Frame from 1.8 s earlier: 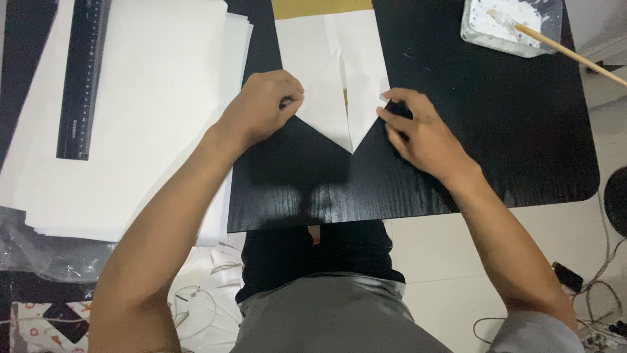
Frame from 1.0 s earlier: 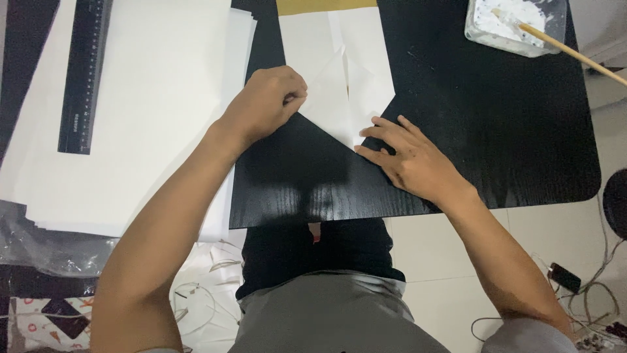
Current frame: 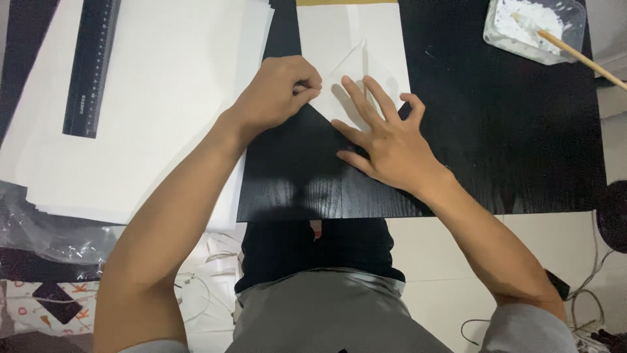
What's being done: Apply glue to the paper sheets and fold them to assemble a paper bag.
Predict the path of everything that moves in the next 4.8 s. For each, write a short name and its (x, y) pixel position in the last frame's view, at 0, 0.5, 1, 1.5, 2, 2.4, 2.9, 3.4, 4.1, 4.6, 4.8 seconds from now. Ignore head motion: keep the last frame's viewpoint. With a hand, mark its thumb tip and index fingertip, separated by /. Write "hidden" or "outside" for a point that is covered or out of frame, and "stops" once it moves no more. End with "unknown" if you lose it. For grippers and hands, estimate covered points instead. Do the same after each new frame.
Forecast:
right hand: (339, 151)/(335, 124) (355, 167)/(356, 143) (365, 179)/(366, 155) (390, 124)/(381, 102) (402, 95)/(394, 81) (386, 73)/(381, 55) (374, 79)/(374, 36) (367, 66)/(362, 31) (384, 50)/(380, 25) (411, 77)/(409, 67) (405, 94)/(406, 78)

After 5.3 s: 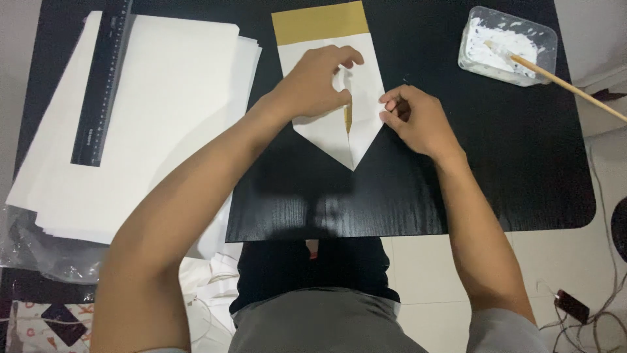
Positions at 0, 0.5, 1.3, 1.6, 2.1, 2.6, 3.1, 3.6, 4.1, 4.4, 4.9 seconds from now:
white and mustard folded paper bag: (332, 76) (335, 77) (333, 76) (334, 79) (335, 85) stops
left hand: (348, 95)/(361, 64) (351, 77)/(358, 81) (305, 107)/(309, 104) (304, 109)/(308, 104) (311, 117)/(313, 121) stops
right hand: (384, 115)/(382, 103) (385, 117)/(381, 104) (386, 112)/(382, 103) (384, 107)/(378, 101) (361, 96)/(359, 94) (361, 99)/(358, 88) (350, 87)/(347, 77) (348, 87)/(347, 78) (353, 89)/(356, 88) (351, 84)/(350, 86) (352, 79)/(351, 80)

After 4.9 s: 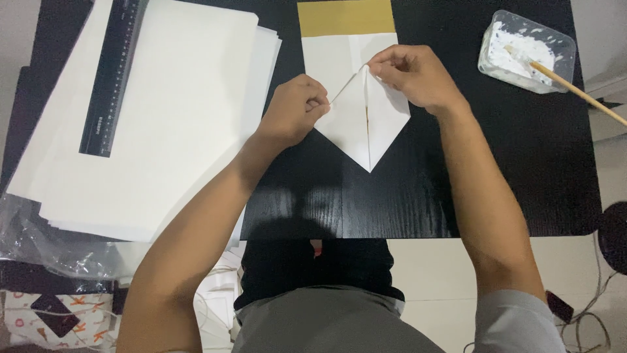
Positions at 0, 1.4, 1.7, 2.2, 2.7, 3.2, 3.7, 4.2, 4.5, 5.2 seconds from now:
left hand: (325, 106)/(328, 108) (343, 80)/(319, 75) (360, 65)/(344, 81) (327, 97)/(327, 92) (334, 89)/(330, 97) (332, 89)/(336, 92) (334, 89)/(341, 92) (335, 88)/(343, 76) (349, 94)/(351, 62) (372, 93)/(375, 84)
right hand: (370, 68)/(368, 69) (389, 109)/(395, 95) (389, 109)/(397, 96) (388, 97)/(388, 93) (382, 90)/(384, 97) (382, 92)/(382, 89) (380, 93)/(379, 88) (377, 90)/(381, 75) (381, 96)/(385, 68) (383, 103)/(391, 63)

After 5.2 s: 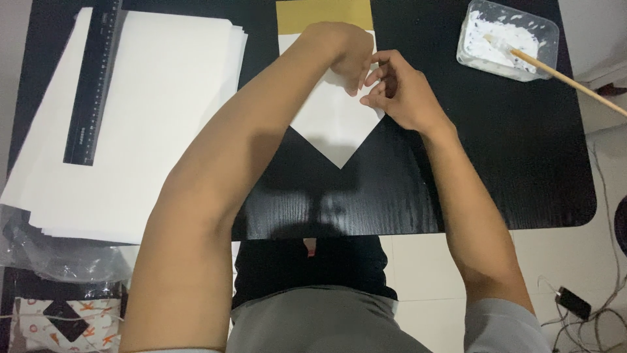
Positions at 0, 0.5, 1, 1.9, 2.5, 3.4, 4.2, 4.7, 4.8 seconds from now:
left hand: (352, 94)/(356, 86) (342, 73)/(345, 73) (305, 99)/(289, 95) (317, 100)/(296, 95) (334, 67)/(332, 73) (314, 97)/(318, 99) (313, 109)/(319, 115) (311, 116)/(326, 122) (312, 115)/(328, 122)
right hand: (363, 103)/(368, 64) (363, 102)/(367, 68) (359, 104)/(363, 73) (361, 104)/(363, 74) (361, 103)/(360, 79) (357, 98)/(355, 93) (359, 118)/(350, 116) (360, 125)/(349, 125) (359, 126)/(348, 125)

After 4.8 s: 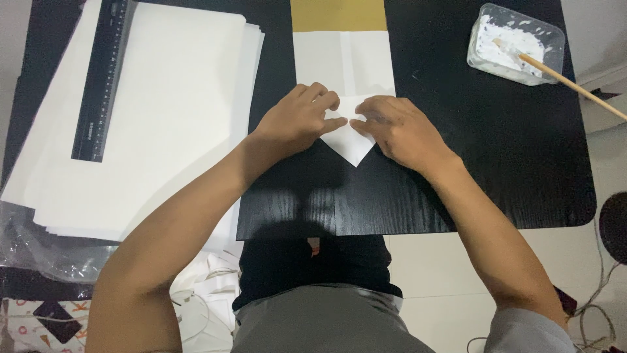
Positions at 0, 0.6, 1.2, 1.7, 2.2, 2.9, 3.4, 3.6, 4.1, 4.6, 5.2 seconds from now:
wooden-handled glue brush: (566, 83) (566, 83) (604, 13) (582, 20) (597, 42) (426, 167) (416, 164) (412, 167) (406, 167) (407, 166) (415, 164)
left hand: (322, 116)/(337, 123) (328, 105)/(333, 106) (325, 106)/(339, 91) stops
right hand: (369, 128)/(357, 127) (539, 108)/(561, 114) (615, 15)/(601, 28) (569, 22)/(562, 25) (618, 55)/(607, 65) (411, 151)/(419, 152) (405, 151)/(411, 148) (399, 153)/(406, 150) (393, 155)/(397, 151) (396, 155)/(402, 148) (403, 152)/(405, 148)

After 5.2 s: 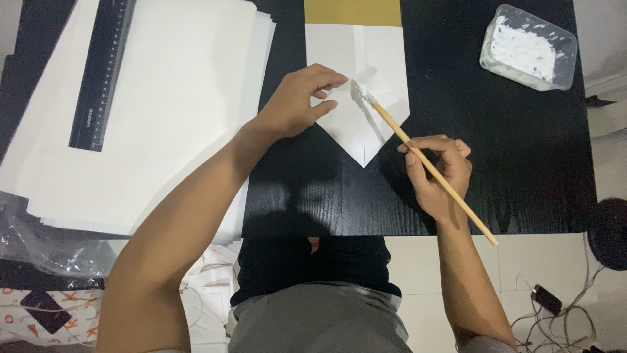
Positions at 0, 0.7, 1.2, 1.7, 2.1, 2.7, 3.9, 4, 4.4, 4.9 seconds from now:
wooden-handled glue brush: (424, 161) (423, 160) (427, 155) (436, 151) (418, 159) (617, 17) (606, 47) (598, 49) (528, 52) (512, 30)
left hand: (334, 101)/(346, 79) (330, 101)/(350, 71) (331, 103)/(352, 71) (332, 101)/(350, 72) (333, 101)/(350, 72) (331, 98)/(348, 72) (329, 105)/(348, 81) (333, 101)/(349, 79) (329, 102)/(347, 76) (320, 102)/(338, 75)
right hand: (409, 148)/(412, 143) (409, 144)/(412, 143) (414, 143)/(419, 143) (426, 139)/(429, 137) (402, 148)/(403, 147) outside outside/(622, 58) (622, 55)/(614, 64) (524, 49)/(516, 49) (485, 35)/(475, 39)

